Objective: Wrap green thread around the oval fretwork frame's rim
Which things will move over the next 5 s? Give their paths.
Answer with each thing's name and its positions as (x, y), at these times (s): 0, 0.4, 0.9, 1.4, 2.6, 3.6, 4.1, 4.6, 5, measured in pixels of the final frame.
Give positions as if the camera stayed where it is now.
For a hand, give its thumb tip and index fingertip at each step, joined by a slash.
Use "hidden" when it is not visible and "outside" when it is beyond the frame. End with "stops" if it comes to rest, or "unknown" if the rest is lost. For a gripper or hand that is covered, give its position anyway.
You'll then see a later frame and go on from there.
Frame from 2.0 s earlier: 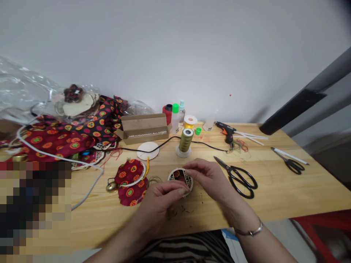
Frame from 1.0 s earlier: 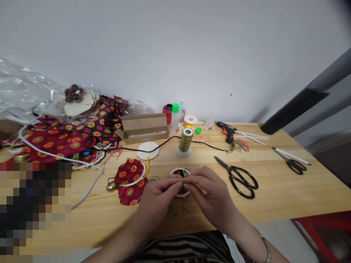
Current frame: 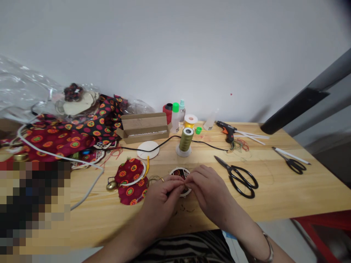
green thread strand: (185, 183) (185, 184) (185, 184) (185, 185) (187, 186) (182, 179) (183, 174) stops
left hand: (183, 186)/(192, 186) (184, 186)/(193, 186) (185, 187)/(194, 185) (185, 187)/(193, 186) (185, 188)/(192, 192) (180, 178)/(183, 191) (178, 174)/(183, 181) (180, 175)/(182, 182) (180, 176)/(178, 187)
right hand: (189, 181)/(186, 187) (189, 181)/(186, 186) (188, 183)/(185, 188) (188, 184)/(184, 188) (198, 173)/(188, 167) (262, 147)/(262, 150) (196, 172)/(197, 176) (188, 175)/(187, 176) (187, 175)/(187, 177)

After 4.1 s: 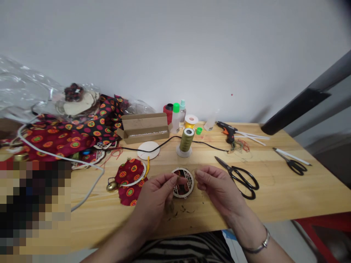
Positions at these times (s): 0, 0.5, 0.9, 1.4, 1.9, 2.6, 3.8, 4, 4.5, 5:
green thread strand: (184, 175) (182, 176) (182, 176) (181, 179) (181, 182) (182, 183) (189, 189) (187, 190) (186, 185) (184, 185)
left hand: (179, 175)/(184, 182) (180, 176)/(183, 183) (181, 177)/(178, 188) (182, 178)/(178, 186) (180, 179)/(180, 190) (179, 177)/(182, 188) (191, 188)/(192, 199) (190, 188)/(191, 197) (187, 184)/(189, 201) (182, 185)/(190, 190)
right hand: (197, 173)/(198, 176) (189, 176)/(188, 177) (188, 176)/(187, 177) (200, 174)/(207, 151) (183, 190)/(179, 170) (185, 189)/(185, 183) (188, 192)/(183, 188) (187, 191)/(186, 190) (188, 182)/(189, 189) (189, 181)/(188, 187)

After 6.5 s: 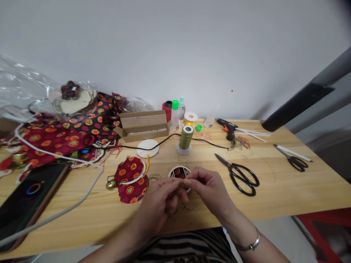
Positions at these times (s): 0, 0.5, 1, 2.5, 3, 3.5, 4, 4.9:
green thread strand: (184, 183) (185, 182) (180, 168) (185, 174) (185, 175) (190, 189) (194, 197) (192, 192)
left hand: (180, 180)/(188, 192) (185, 181)/(185, 195) (183, 167)/(184, 172) (185, 174)/(187, 179) (185, 173)/(186, 179) (191, 190)/(194, 195) (195, 202)/(197, 206) (192, 201)/(195, 207)
right hand: (183, 181)/(187, 184) (186, 178)/(187, 184) (205, 158)/(197, 151) (193, 172)/(191, 177) (195, 174)/(193, 179) (194, 184)/(192, 191) (192, 191)/(193, 191) (190, 185)/(186, 176)

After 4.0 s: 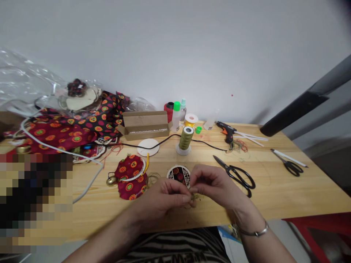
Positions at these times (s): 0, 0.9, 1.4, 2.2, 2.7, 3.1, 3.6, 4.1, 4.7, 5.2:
green thread strand: (191, 194) (190, 190) (188, 191) (186, 187) (186, 185) (187, 185) (187, 185) (186, 183) (185, 183) (189, 186)
left hand: (192, 199)/(194, 204) (190, 198)/(192, 204) (188, 192)/(190, 201) (186, 185)/(188, 192) (186, 184)/(187, 191) (187, 185)/(184, 188) (188, 185)/(188, 188) (187, 182)/(185, 190) (185, 180)/(186, 183) (190, 190)/(189, 200)
right hand: (190, 189)/(191, 189) (188, 183)/(185, 175) (186, 187)/(187, 185) (187, 187)/(185, 186) (187, 184)/(186, 186) (187, 183)/(187, 187) (188, 183)/(187, 187) (188, 183)/(186, 184) (189, 184)/(186, 187) (189, 179)/(188, 182)

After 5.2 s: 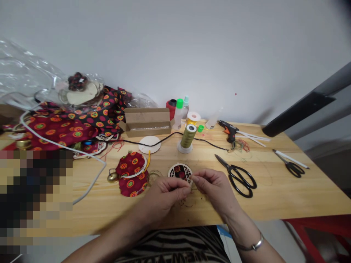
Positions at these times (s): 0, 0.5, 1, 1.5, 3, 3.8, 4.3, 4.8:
green thread strand: (191, 184) (190, 184) (189, 182) (187, 185) (187, 180) (193, 197) (191, 191) (192, 193)
left hand: (193, 189)/(191, 198) (192, 185)/(189, 193) (187, 181)/(188, 190) (188, 180)/(189, 185) (187, 180)/(185, 189) (193, 200)/(189, 207) (189, 195)/(188, 201) (191, 196)/(189, 204)
right hand: (191, 177)/(191, 180) (190, 181)/(189, 184) (193, 185)/(189, 190) (191, 190)/(185, 192) (189, 182)/(188, 178) (189, 187)/(187, 185) (191, 188)/(193, 190) (192, 185)/(190, 190)

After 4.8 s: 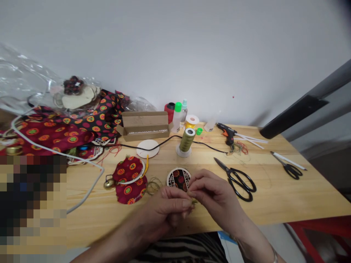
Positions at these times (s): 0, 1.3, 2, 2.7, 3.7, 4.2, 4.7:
green thread strand: (192, 199) (191, 191) (190, 190) (191, 190) (187, 188) (185, 189) (195, 202)
left hand: (191, 203)/(189, 212) (188, 195)/(187, 200) (187, 191)/(185, 198) (191, 191)/(189, 201) (186, 186)/(187, 189) (184, 185)/(185, 186) (194, 204)/(197, 215)
right hand: (192, 191)/(190, 197) (192, 189)/(192, 191) (192, 191)/(194, 189) (192, 189)/(193, 193) (188, 191)/(189, 182) (188, 194)/(186, 201) (195, 190)/(193, 198)

